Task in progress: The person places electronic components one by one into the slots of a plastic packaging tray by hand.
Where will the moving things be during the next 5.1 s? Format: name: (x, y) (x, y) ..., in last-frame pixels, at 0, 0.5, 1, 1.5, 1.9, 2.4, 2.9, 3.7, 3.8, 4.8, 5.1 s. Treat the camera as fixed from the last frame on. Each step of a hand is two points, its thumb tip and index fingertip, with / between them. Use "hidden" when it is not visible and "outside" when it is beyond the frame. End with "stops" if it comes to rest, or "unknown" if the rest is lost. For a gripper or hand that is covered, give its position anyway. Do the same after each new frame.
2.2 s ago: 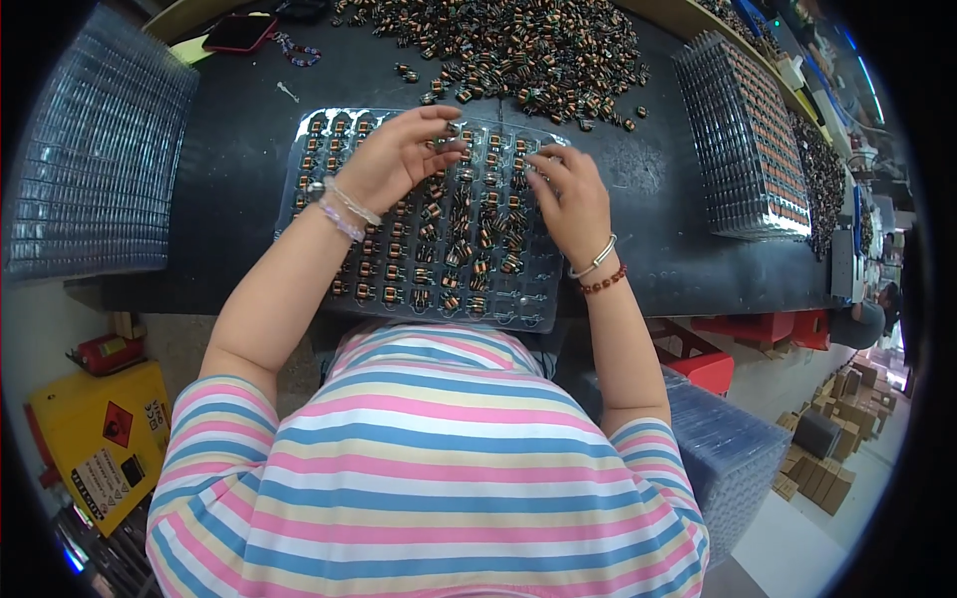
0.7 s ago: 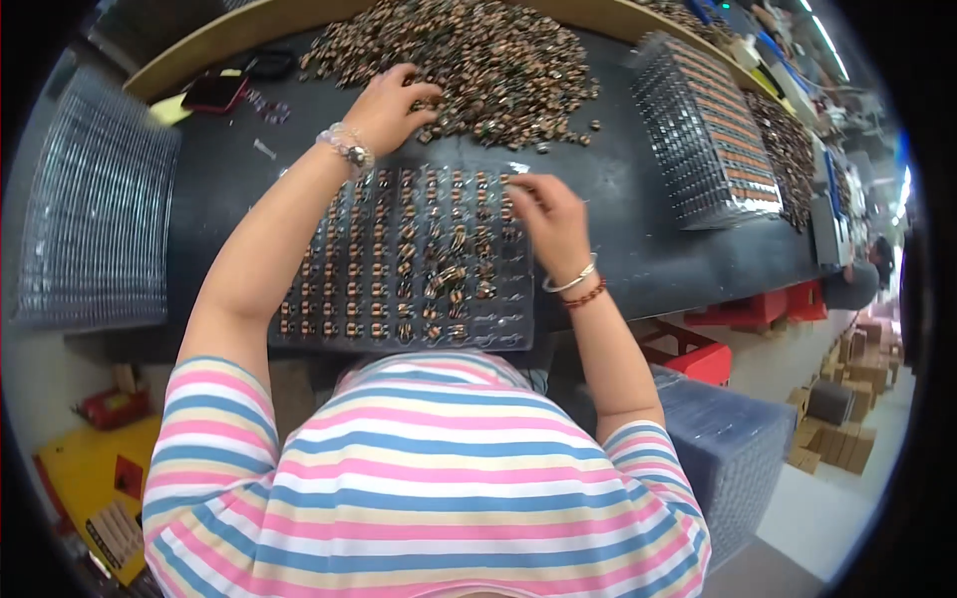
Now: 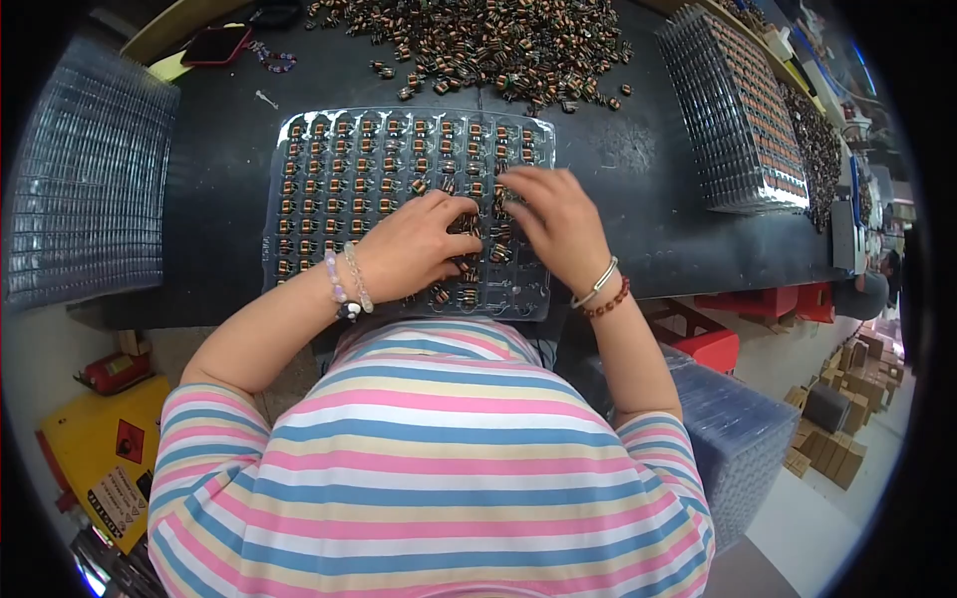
small copper coil component: hidden (501, 212) (546, 227) (535, 211) (530, 211) (530, 217) stops
left hand: (454, 265)/(478, 244) (426, 127)/(436, 118) (416, 190)/(421, 182) (475, 180)/(479, 166) (461, 183)/(461, 170) (521, 235)/(521, 225) (502, 219)/(497, 208) (476, 186)/(496, 172) (473, 187)/(494, 172) (503, 213)/(499, 205) (499, 195)/(495, 184)
right hand: (516, 200)/(510, 175) (506, 212)/(503, 200) (550, 206)/(545, 203) (539, 212)/(540, 204) (531, 203)/(546, 207) (534, 192)/(531, 183) (536, 199)/(525, 182) (539, 246)/(536, 236) (541, 248)/(538, 237) (555, 218)/(549, 199) (542, 196)/(542, 177)

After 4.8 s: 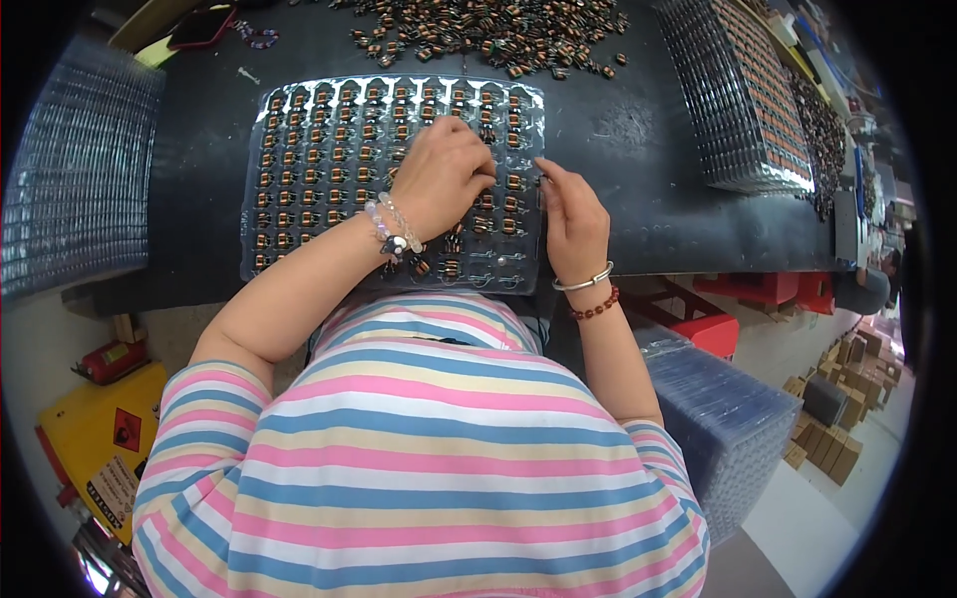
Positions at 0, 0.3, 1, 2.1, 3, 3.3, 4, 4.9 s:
left hand: (488, 180)/(484, 173) (484, 162)/(480, 151) (491, 133)/(493, 124) (444, 165)/(446, 153) (481, 236)/(482, 225) (481, 209)/(486, 194) (481, 201)/(491, 189) (479, 189)/(478, 183)
right hand: (543, 185)/(536, 164) (529, 162)/(529, 143) (526, 154)/(523, 139) (492, 198)/(489, 181) (524, 256)/(522, 240) (516, 246)/(520, 237) stops

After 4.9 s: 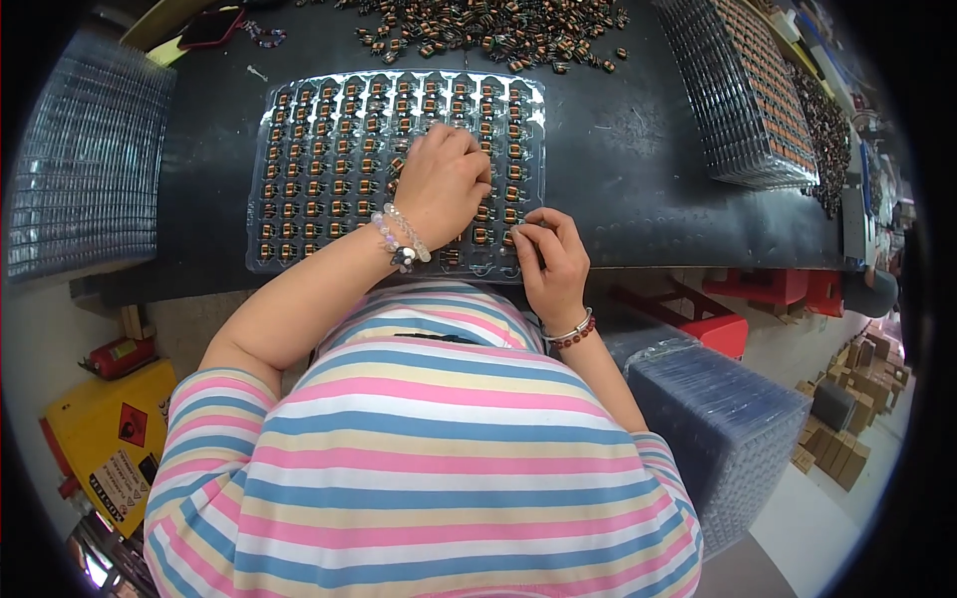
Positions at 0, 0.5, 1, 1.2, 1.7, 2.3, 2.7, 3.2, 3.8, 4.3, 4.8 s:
small copper coil component: hidden hidden hidden hidden hidden hidden hidden (456, 209) (494, 199) (494, 181) (435, 129)
left hand: (479, 181)/(478, 175) (403, 175)/(405, 154) (432, 145)/(432, 133) (433, 150)/(434, 140) (426, 145)/(435, 138) (425, 141)/(422, 139) (431, 128)/(427, 122) (435, 121)/(445, 107) (432, 109)/(443, 96) (435, 120)/(434, 116) (406, 150)/(406, 141)
right hand: (519, 234)/(522, 228) (466, 210)/(454, 187) (463, 233)/(452, 209) (463, 231)/(453, 205) (469, 227)/(461, 207) (465, 228)/(459, 207) (464, 228)/(458, 210) (467, 224)/(458, 204) (502, 191)/(493, 177) (505, 176)/(498, 169) (445, 146)/(441, 130)

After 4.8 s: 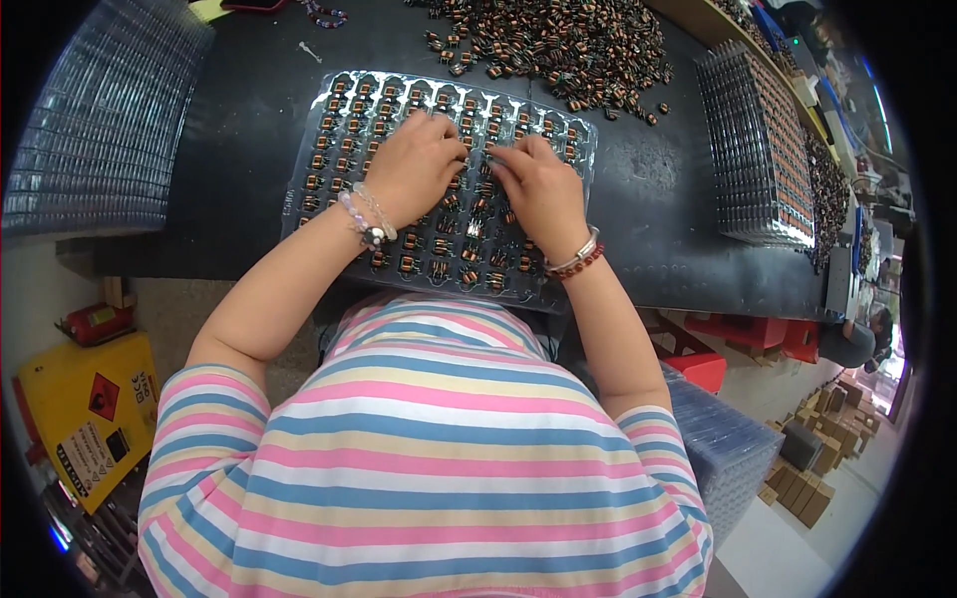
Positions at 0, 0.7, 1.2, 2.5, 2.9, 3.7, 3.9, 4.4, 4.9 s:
small copper coil component: hidden hidden hidden hidden hidden (497, 125) (526, 119) (527, 133) (462, 134)
left hand: (456, 165)/(458, 156) (451, 172)/(461, 164) (455, 168)/(465, 156) (434, 121)/(436, 116) (442, 119)/(443, 107) (459, 118)/(461, 105) (465, 121)/(468, 109) (441, 112)/(434, 107) (453, 194)/(451, 184)
right hand: (497, 169)/(495, 153) (502, 170)/(497, 159) (497, 154)/(498, 147) (470, 144)/(474, 135) (470, 151)/(479, 147) (502, 125)/(496, 121) (535, 121)/(519, 111) (542, 126)/(534, 124) (468, 131)/(472, 119)

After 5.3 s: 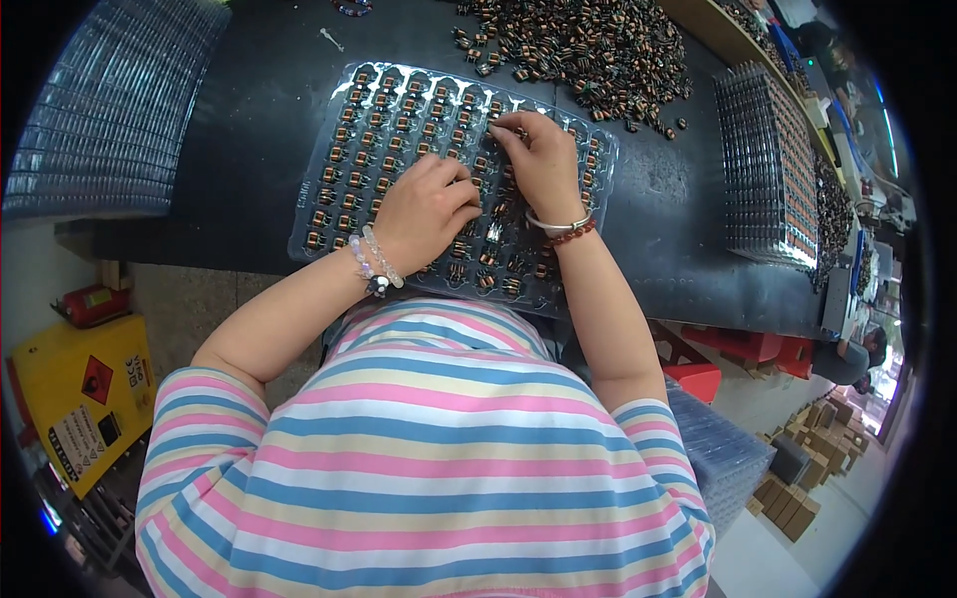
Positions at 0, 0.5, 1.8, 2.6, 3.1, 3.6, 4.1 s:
small copper coil component: hidden hidden (564, 226) (499, 209) hidden hidden hidden
small copper coil component: hidden hidden hidden (454, 165) (504, 172) hidden hidden
left hand: (472, 211)/(469, 205) (466, 217)/(464, 207) (472, 233)/(472, 230) (472, 139)/(479, 144) (502, 175)/(496, 167) (501, 203)/(503, 192) (494, 203)/(507, 192)
right hand: (496, 129)/(498, 122) (497, 146)/(500, 141) (580, 219)/(564, 208) (507, 224)/(506, 204) (515, 220)/(509, 206) (526, 242)/(506, 219) (536, 210)/(536, 195)

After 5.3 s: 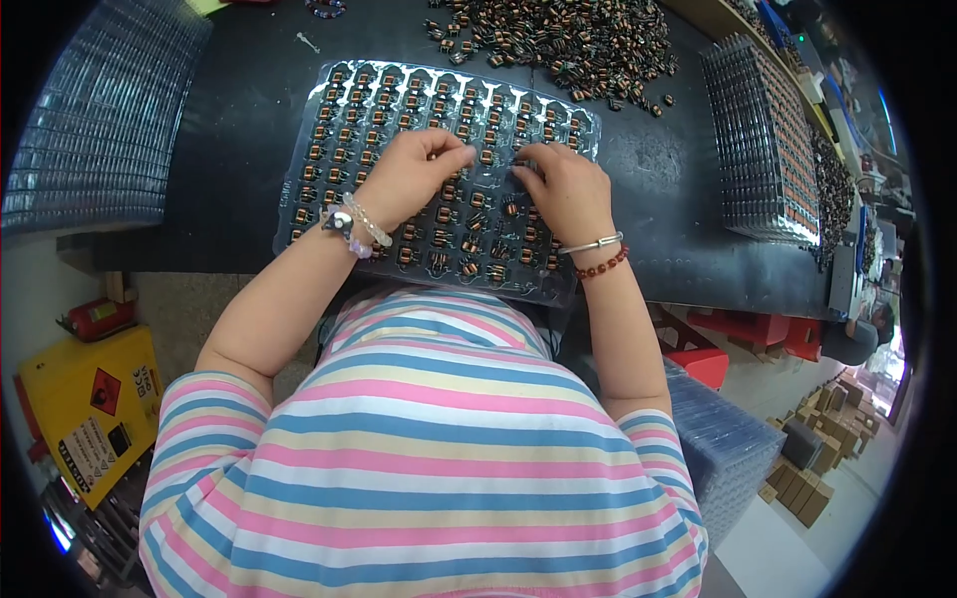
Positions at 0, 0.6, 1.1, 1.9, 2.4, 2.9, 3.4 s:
small copper coil component: hidden (525, 160) (592, 147) (579, 160) (578, 158) (541, 161) (512, 165)
left hand: (475, 151)/(470, 165) (459, 30)/(454, 20) (517, 151)/(518, 143) (510, 151)/(521, 146) (510, 146)/(514, 149) (510, 207)/(512, 194) (506, 211)/(508, 204)
right hand: (519, 167)/(527, 155) (538, 162)/(533, 158) (608, 143)/(597, 136) (586, 152)/(581, 148) (586, 154)/(582, 148) (543, 163)/(548, 159) (520, 161)/(525, 155)

